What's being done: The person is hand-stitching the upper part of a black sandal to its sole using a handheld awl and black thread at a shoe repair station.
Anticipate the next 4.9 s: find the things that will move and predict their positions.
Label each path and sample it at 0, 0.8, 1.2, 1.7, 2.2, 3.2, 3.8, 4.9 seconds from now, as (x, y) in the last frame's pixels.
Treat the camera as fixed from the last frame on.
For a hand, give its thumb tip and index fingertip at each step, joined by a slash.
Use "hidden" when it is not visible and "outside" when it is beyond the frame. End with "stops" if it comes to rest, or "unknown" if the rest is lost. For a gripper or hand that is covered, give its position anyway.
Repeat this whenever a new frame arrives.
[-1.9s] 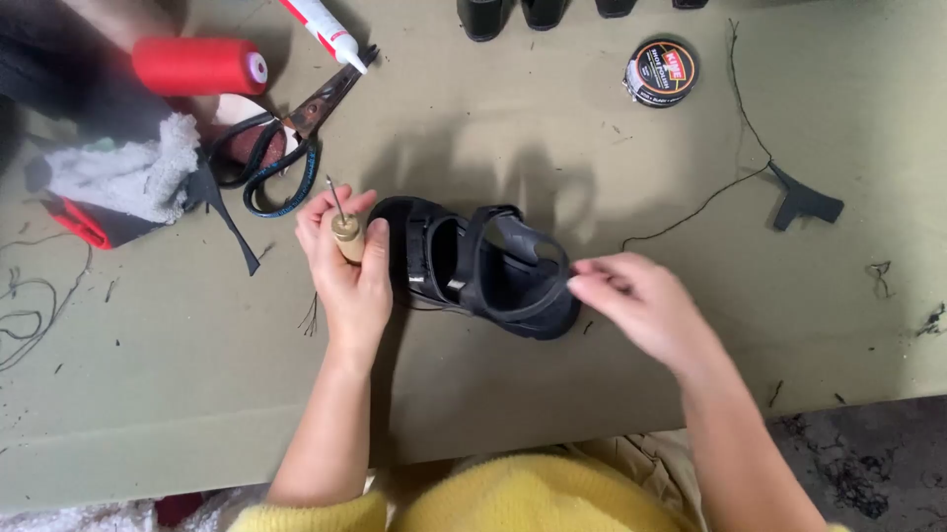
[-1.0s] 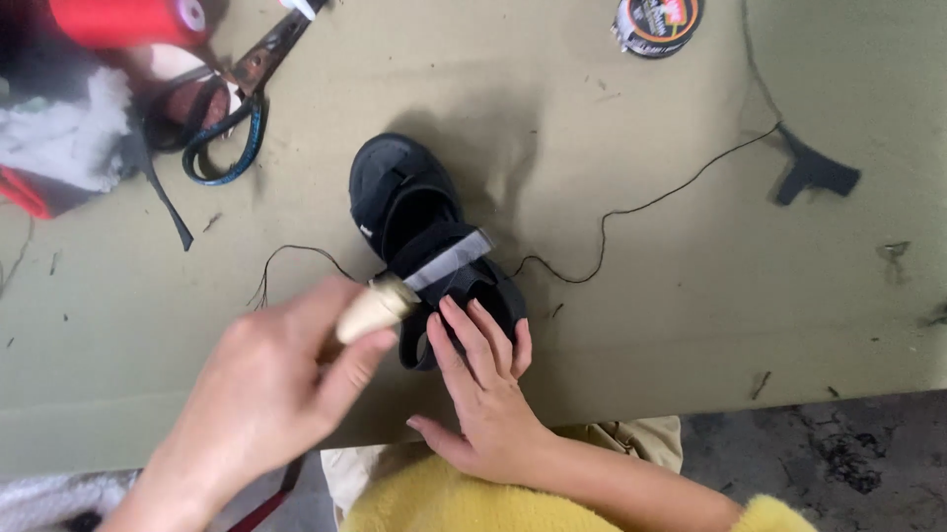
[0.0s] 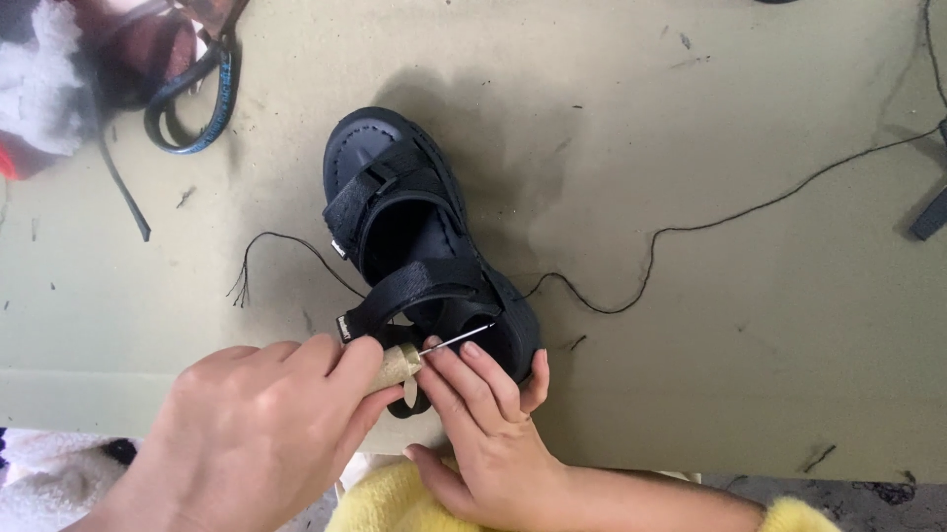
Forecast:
black sandal: (425, 254) (413, 255) (411, 253) (403, 259) (401, 267) (393, 264) (392, 259) (407, 259)
wooden-handled awl: (400, 364) (409, 358) (421, 367) (420, 383) (428, 376) (432, 354) (427, 370) (416, 351)
left hand: (392, 384)/(332, 394) (395, 389)/(350, 376) (416, 405)/(373, 380) (404, 427)/(380, 371) (430, 395)/(382, 361) (405, 356)/(383, 350) (424, 397)/(384, 374) (419, 384)/(393, 364)
right hand: (413, 446)/(422, 372) (413, 439)/(418, 370) (410, 432)/(417, 374) (410, 416)/(425, 408) (415, 426)/(423, 412) (414, 411)/(420, 410) (420, 400)/(419, 400) (496, 455)/(455, 463)

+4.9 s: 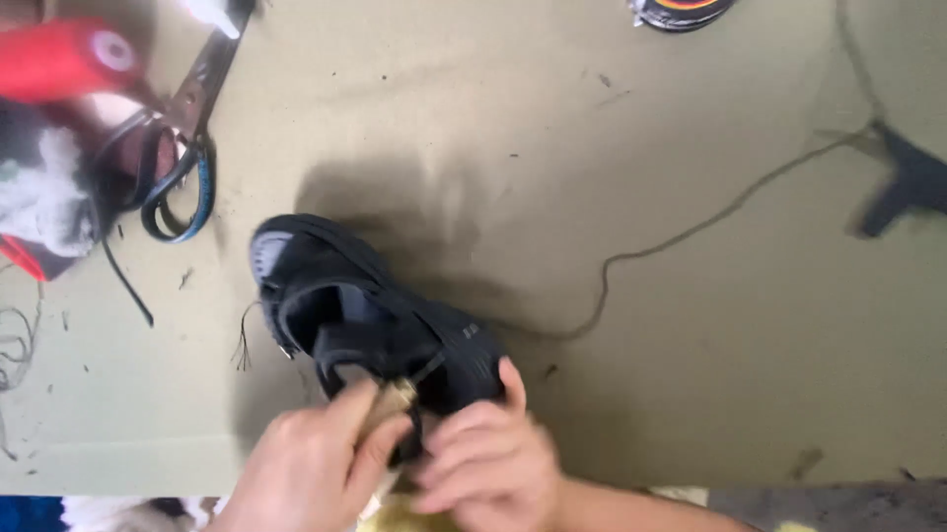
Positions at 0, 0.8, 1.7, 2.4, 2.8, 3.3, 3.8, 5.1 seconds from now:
black sandal: (370, 318) (335, 309) (338, 294) (358, 376) (388, 340) (395, 319) (395, 315) (347, 357)
wooden-handled awl: (394, 399) (383, 387) (369, 388) (375, 452) (408, 426) (412, 414) (419, 412) (357, 439)
black stitching thread: (636, 254) (636, 254) (627, 312) (675, 334) (675, 334) (675, 334) (675, 334) (537, 394)
black T-shaped leather scrap: (910, 180) (910, 180) (876, 216) (844, 227) stops
left hand: (397, 430)/(374, 413) (385, 409)/(373, 387) (374, 409)/(354, 385) (366, 469)/(326, 475) (394, 451)/(357, 447) (397, 444)/(361, 439) (407, 440)/(371, 437) (343, 468)/(318, 450)
right hand: (454, 500)/(424, 508) (439, 355)/(418, 304) (621, 367)/(622, 380) (468, 471)/(475, 446) (484, 506)/(474, 454) (493, 496)/(476, 442) (494, 491)/(477, 439) (574, 471)/(537, 493)

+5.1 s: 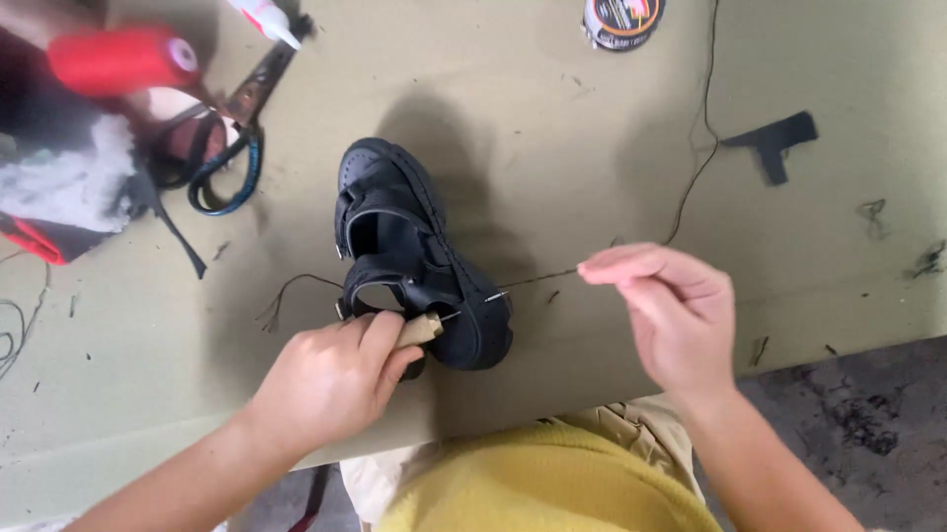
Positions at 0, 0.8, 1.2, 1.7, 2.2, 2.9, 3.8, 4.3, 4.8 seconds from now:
black sandal: (414, 254) (432, 173) (430, 169) (432, 162) (437, 162) (436, 161) (436, 163) (436, 163) (431, 173)
wooden-handled awl: (422, 328) (443, 251) (443, 249) (444, 246) (446, 246) (445, 247) (446, 246) (447, 248) (450, 255)
black stitching thread: (570, 272) (588, 178) (595, 116) (602, 167) (563, 183) (545, 195) (548, 204) (543, 207) (580, 175)
left hand: (411, 352)/(386, 341) (437, 268)/(417, 263) (439, 263)/(415, 264) (439, 261)/(413, 263) (441, 263)/(428, 248) (438, 265)/(426, 247) (440, 263)/(429, 247) (441, 267)/(430, 250) (441, 268)/(435, 271)
right hand: (618, 281)/(601, 278) (585, 186)/(588, 192) (660, 88)/(646, 105) (646, 90)/(637, 105) (538, 185)/(534, 175) (528, 210)/(534, 205) (526, 229)/(536, 223) (528, 233)/(534, 234) (529, 218)/(519, 220)

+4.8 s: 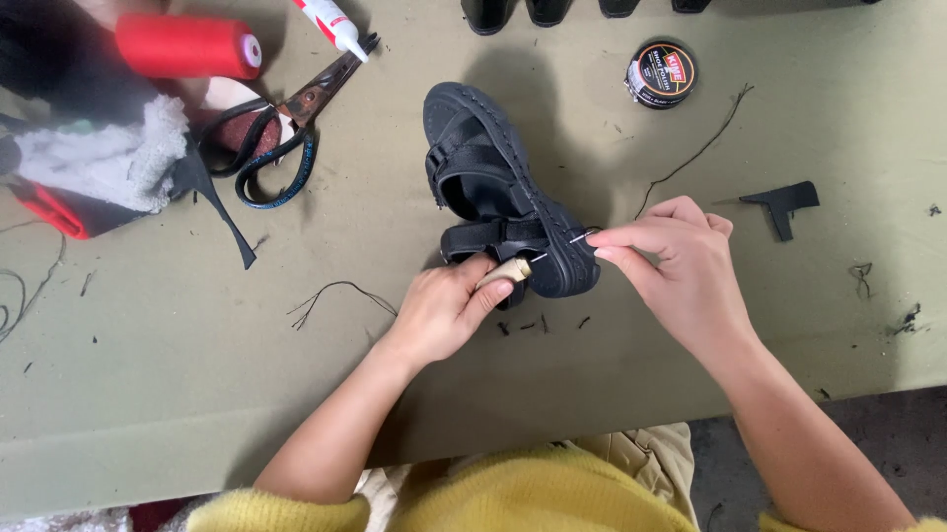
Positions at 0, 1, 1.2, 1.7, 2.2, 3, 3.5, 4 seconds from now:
black sandal: (503, 194) (499, 220) (494, 220) (487, 227) (480, 237) (478, 239) (474, 240) (471, 242)
wooden-handled awl: (511, 272) (551, 276) (550, 278) (554, 281) (551, 287) (548, 295) (544, 299) (542, 305)
black stitching thread: (639, 211) (692, 167) stops
left hand: (504, 284)/(491, 287) (539, 278)/(554, 303) (537, 279)/(553, 306) (530, 280)/(563, 309) (542, 299)/(556, 319) (524, 301)/(557, 324) (514, 303)/(550, 327) (519, 312)/(553, 336)
right hand: (603, 245)/(593, 246) (585, 244)/(603, 216) (582, 238)/(599, 220) (611, 204)/(597, 227) (605, 204)/(595, 232) (603, 205)/(589, 224) stops

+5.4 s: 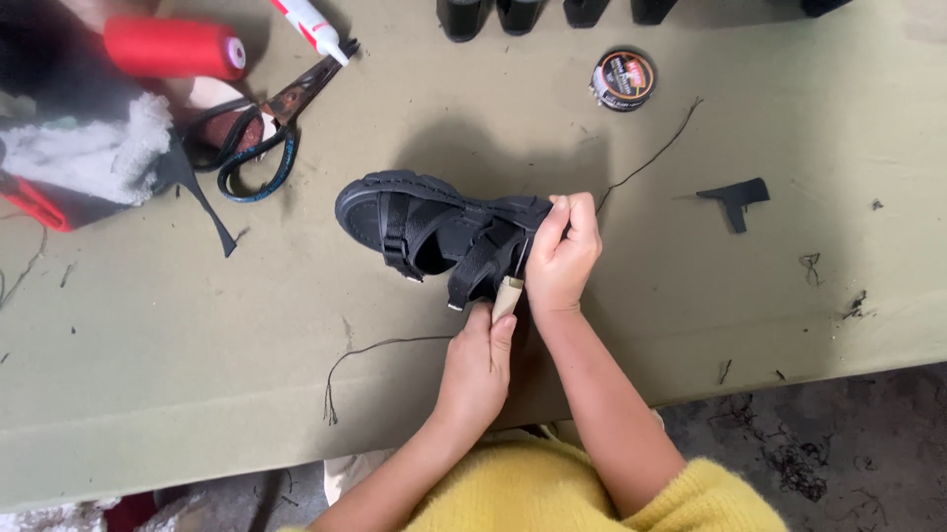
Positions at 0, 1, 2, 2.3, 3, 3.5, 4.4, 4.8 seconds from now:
wooden-handled awl: (507, 297) (505, 302) (507, 308) (497, 301) (489, 308) (486, 313) (479, 323) (483, 330)
left hand: (505, 313)/(503, 324) (484, 302)/(517, 328) (483, 312)/(506, 341) (482, 310)/(497, 339) (488, 331)/(484, 352) (483, 335)/(485, 353) (478, 346)/(470, 361) (479, 351)/(486, 372)
right hand: (569, 201)/(552, 207) (567, 202)/(551, 210) (569, 207)/(559, 227) (557, 203)/(547, 206) (512, 256)/(553, 203) (510, 259)/(551, 209) stops

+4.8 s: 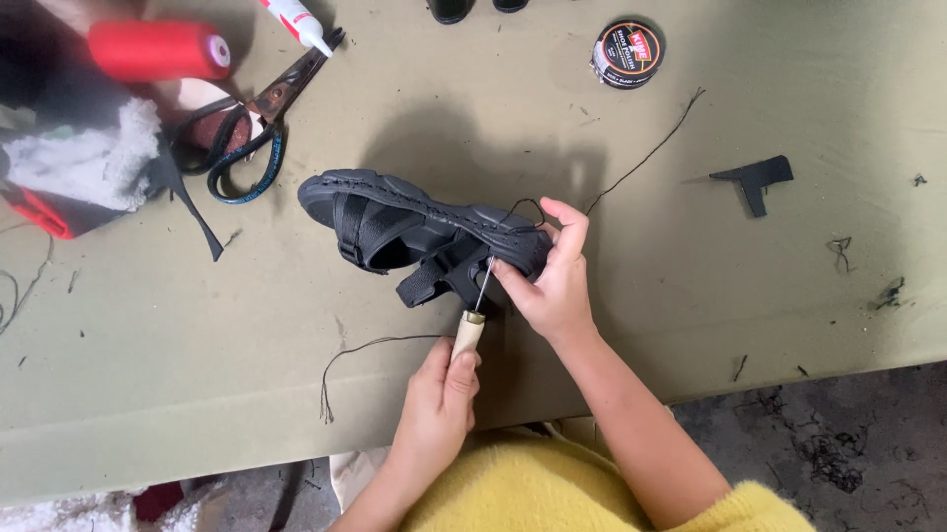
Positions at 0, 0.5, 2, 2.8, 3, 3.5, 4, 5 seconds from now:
black sandal: (426, 231) (429, 227) (427, 224) (431, 217) (431, 216) (426, 224) (431, 217) (453, 179)
wooden-handled awl: (469, 331) (470, 339) (460, 344) (448, 356) (341, 341) (315, 286) (306, 283) (306, 283)
black stitching thread: (636, 167) (636, 167) (636, 167) (636, 167) (636, 167) (636, 167) (636, 167) (513, 226)
left hand: (467, 352)/(477, 372) (463, 359)/(479, 380) (457, 365)/(471, 386) (445, 382)/(432, 403) (346, 366)/(345, 354) (347, 289)/(318, 252) (482, 277)/(488, 261) (498, 236)/(498, 235)
right hand: (497, 262)/(542, 207) (497, 263)/(543, 204) (491, 263)/(518, 222) (494, 263)/(530, 241) (489, 265)/(531, 243) (485, 270)/(521, 244) (489, 267)/(527, 240) (505, 239)/(545, 221)

